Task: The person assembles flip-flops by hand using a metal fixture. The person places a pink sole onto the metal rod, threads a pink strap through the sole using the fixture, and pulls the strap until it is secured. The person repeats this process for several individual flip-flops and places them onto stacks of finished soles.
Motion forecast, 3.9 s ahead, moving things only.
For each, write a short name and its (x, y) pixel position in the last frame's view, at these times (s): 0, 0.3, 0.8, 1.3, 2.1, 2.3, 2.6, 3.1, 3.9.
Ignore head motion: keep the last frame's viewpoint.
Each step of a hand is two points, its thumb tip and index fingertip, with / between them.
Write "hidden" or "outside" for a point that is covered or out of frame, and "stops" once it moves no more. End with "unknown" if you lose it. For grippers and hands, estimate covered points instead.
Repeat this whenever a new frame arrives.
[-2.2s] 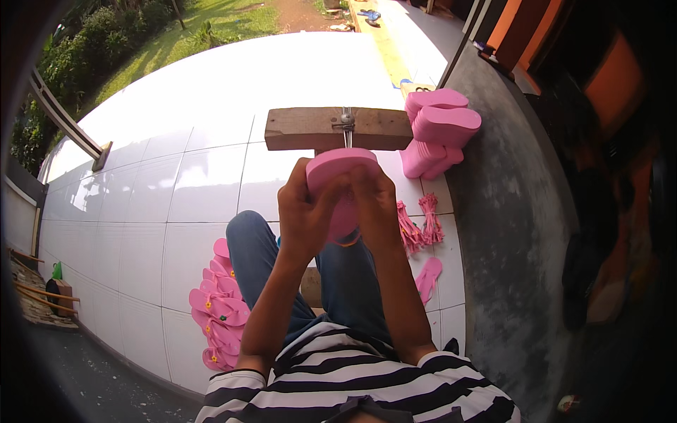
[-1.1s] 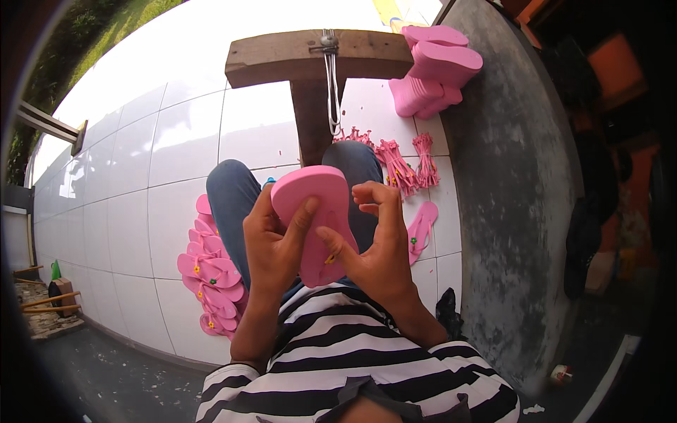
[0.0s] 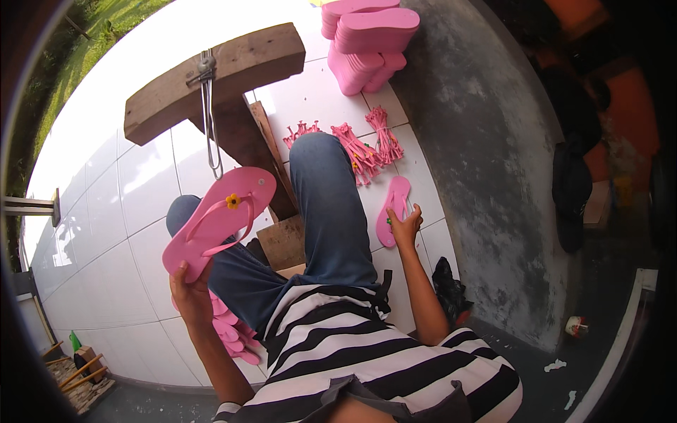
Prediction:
pink flip-flop with yellow flower: (219, 220) (270, 232) (277, 218) (266, 207) (247, 223) (188, 243) (175, 255) (197, 242) (202, 225)
pink flip-flop with green flower: (394, 210) (394, 207) (378, 204) (259, 250) (213, 231) (171, 266) (166, 254) (189, 253) (195, 218)
left hand: (182, 262)/(190, 246) (268, 280)/(273, 256) (296, 276)/(278, 243) (292, 288)/(267, 251) (274, 298)/(256, 263) (224, 284)/(204, 267) (192, 264)/(185, 262) (199, 267)/(192, 271) (210, 200)/(210, 194)
right hand: (388, 212)/(411, 207) (376, 232)/(406, 225) (374, 261)/(404, 218) (317, 300)/(318, 238) (273, 281)/(265, 218) (253, 294)/(229, 245) (273, 261)/(264, 218) (338, 211)/(336, 194) (358, 87)/(365, 82)

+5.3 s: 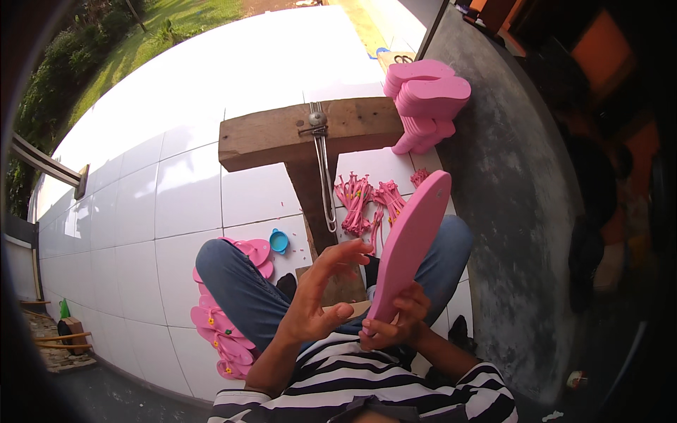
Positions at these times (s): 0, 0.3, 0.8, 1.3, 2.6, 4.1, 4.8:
pink foam sole: (409, 249) (360, 276) (357, 276) (338, 251) (314, 158) (320, 152) (325, 150)
left hand: (354, 301)/(354, 245) (357, 281)/(347, 242) (349, 287)/(343, 267) (338, 283)/(325, 265) (325, 147)/(279, 109) (310, 162)/(281, 132) (312, 155)/(285, 124)
right hand: (365, 325)/(373, 322) (341, 340)/(338, 341) (363, 287)/(380, 259) (355, 266)/(361, 252) (344, 160)/(383, 128) (413, 79)/(445, 88) (424, 82)/(460, 93)

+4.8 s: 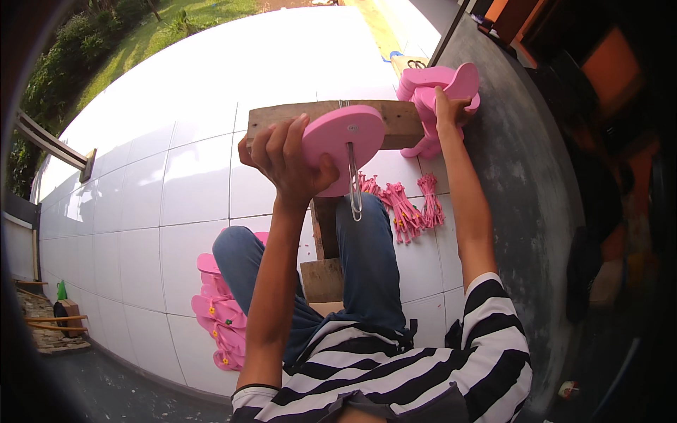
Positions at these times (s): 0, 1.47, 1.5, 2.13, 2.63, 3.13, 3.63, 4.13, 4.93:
pink foam sole: (341, 146) (304, 153) stops
pink foam sole: (455, 92) (359, 220) (359, 218) (350, 152) (342, 154) (346, 154) stops
left hand: (328, 150)/(304, 119) (340, 235)/(315, 216) (340, 234)/(313, 214) (329, 165)/(298, 160) unknown
right hand: (435, 88)/(469, 100) (362, 237)/(384, 204) (362, 238)/(386, 201) (353, 168)/(412, 123) (346, 160)/(398, 124) (352, 160)/(409, 127) (354, 207)/(357, 194) (386, 241)/(395, 236) (442, 199)/(437, 194)

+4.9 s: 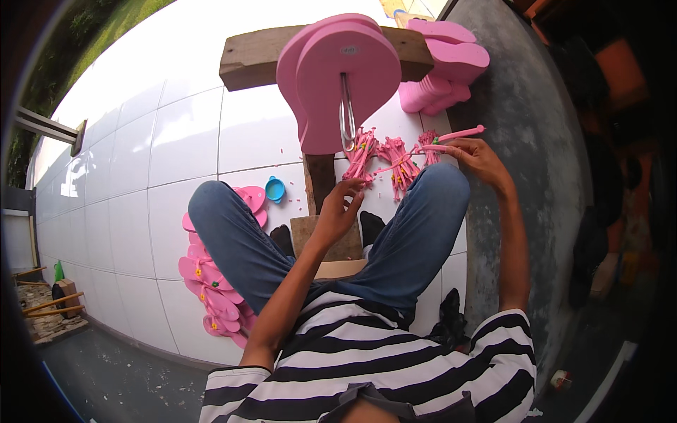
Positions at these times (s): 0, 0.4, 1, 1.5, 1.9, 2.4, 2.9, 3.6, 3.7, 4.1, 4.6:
pink flip-flop strap: (442, 141) (371, 238) (315, 257) (230, 240) (229, 212) (225, 210) (228, 206) (229, 205) (229, 206) (235, 208) (234, 212)
pink flip-flop strap: (387, 167) (389, 199) (357, 228) (395, 181) (378, 188) (357, 197) stops
left hand: (361, 193)/(361, 182) (374, 176)/(391, 174) (345, 237)/(347, 243) (242, 224)/(251, 247) (216, 160)/(230, 177) (210, 157)/(225, 169) (213, 152)/(229, 164) (213, 150)/(227, 160) (213, 152)/(226, 163) (226, 151)/(236, 158) (228, 155)/(235, 162)
right hand: (448, 154)/(442, 150) (403, 251)/(398, 240) (360, 235)/(359, 228) (392, 181)/(394, 179) (331, 204)/(333, 198) (287, 203)/(279, 188) (286, 202)/(278, 190) (300, 196)/(289, 185) (316, 202)/(301, 188) (408, 193)/(389, 125) (373, 162)/(349, 118)

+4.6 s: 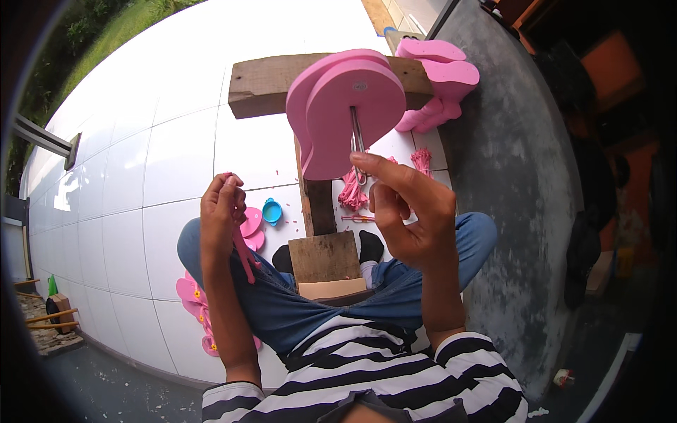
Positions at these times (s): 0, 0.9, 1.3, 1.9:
pink flip-flop strap: (239, 233) (239, 237) (272, 229) (282, 253)
left hand: (234, 176)/(240, 183) (234, 176)/(240, 182) (274, 188)/(269, 193) (282, 212)/(266, 216)
right hand: (382, 187)/(362, 147) (378, 175)/(361, 129) (371, 171)/(356, 130) (374, 186)/(358, 151)

